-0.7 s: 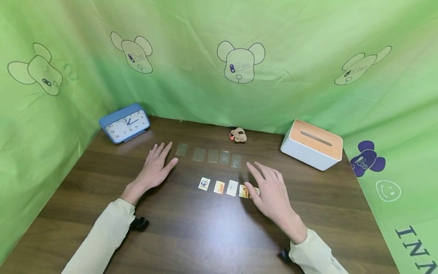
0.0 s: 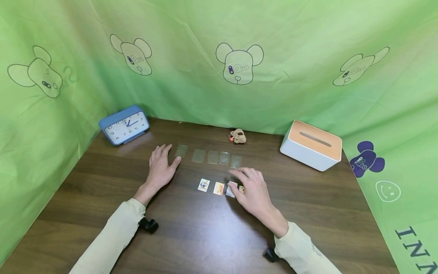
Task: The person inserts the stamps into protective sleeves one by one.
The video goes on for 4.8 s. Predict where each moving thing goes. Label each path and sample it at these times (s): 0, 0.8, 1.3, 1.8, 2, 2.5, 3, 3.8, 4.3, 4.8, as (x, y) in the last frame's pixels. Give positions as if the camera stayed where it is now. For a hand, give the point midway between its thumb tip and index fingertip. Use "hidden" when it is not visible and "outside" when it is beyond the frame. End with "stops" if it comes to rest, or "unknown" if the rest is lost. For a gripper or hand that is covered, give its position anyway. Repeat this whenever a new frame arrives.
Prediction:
white stamp with dark picture: (203, 185) (203, 185) (203, 185) (204, 185) (204, 185) (204, 185) (204, 186) (206, 183) (211, 184) (216, 182)
right hand: (232, 179) (214, 187) (210, 184) (207, 184) (207, 185) (207, 186) (206, 183) (212, 183) (218, 185) (224, 183)

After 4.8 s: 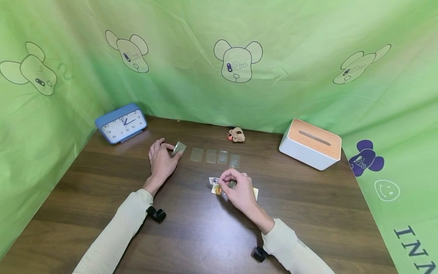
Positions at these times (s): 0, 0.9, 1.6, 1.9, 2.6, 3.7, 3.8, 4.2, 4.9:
white stamp with dark picture: (214, 181) (216, 179) (218, 178) (219, 175) (223, 170) (222, 171) (221, 172) (220, 175) (218, 170)
clear plastic sleeve: (179, 148) (186, 151) (199, 160) (205, 163) (210, 169) (212, 171) (212, 171) (215, 175) (214, 171)
left hand: (178, 152) (184, 156) (199, 163) (203, 167) (208, 172) (211, 174) stops
right hand: (222, 182) (223, 180) (225, 177) (227, 175) (230, 172) (229, 173) (229, 173) (227, 175) (230, 173)

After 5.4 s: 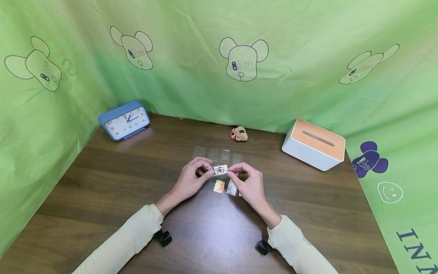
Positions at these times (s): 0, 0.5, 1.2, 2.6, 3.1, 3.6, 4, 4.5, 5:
white stamp with dark picture: (220, 170) (219, 171) (218, 173) (217, 173) (217, 173) (221, 177) (222, 179) (213, 171) (199, 161)
clear plastic sleeve: (218, 170) (217, 171) (217, 173) (217, 173) (217, 173) (221, 177) (222, 179) (213, 171) (199, 161)
left hand: (215, 173) (216, 174) (217, 176) (217, 175) (218, 176) (221, 177) (220, 180) (211, 173) (196, 163)

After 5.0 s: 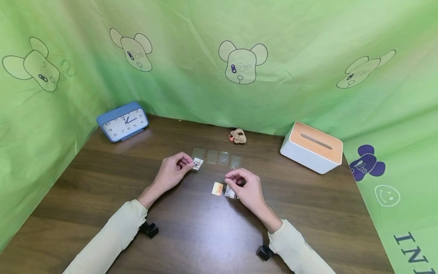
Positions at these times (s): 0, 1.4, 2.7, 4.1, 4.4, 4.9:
white stamp with dark picture: (197, 164) (184, 152) stops
clear plastic sleeve: (197, 164) (184, 151) stops
left hand: (195, 165) (181, 152) (181, 151) (193, 152) (196, 151) (199, 154)
right hand: (229, 180) (220, 189) (221, 190) (223, 185) (226, 184) (228, 184)

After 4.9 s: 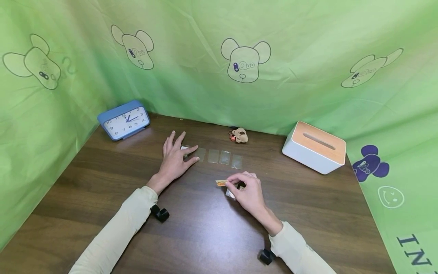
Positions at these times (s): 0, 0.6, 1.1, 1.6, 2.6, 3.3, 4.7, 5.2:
clear plastic sleeve: (201, 154) (199, 153) (202, 153) (204, 155) (207, 165) (211, 177) (214, 181) (215, 181)
left hand: (200, 153) (200, 154) (202, 155) (204, 156) (208, 167) (213, 175) (215, 180) (216, 181)

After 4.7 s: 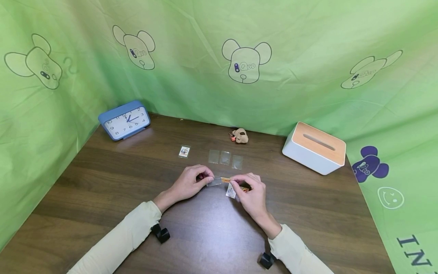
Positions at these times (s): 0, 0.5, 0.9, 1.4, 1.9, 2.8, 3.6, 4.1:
left hand: (216, 180) (216, 181) (217, 182) (218, 184) stops
right hand: (233, 181) (233, 182) (232, 183) (231, 187) (230, 188) (229, 185) (229, 187) (226, 188)

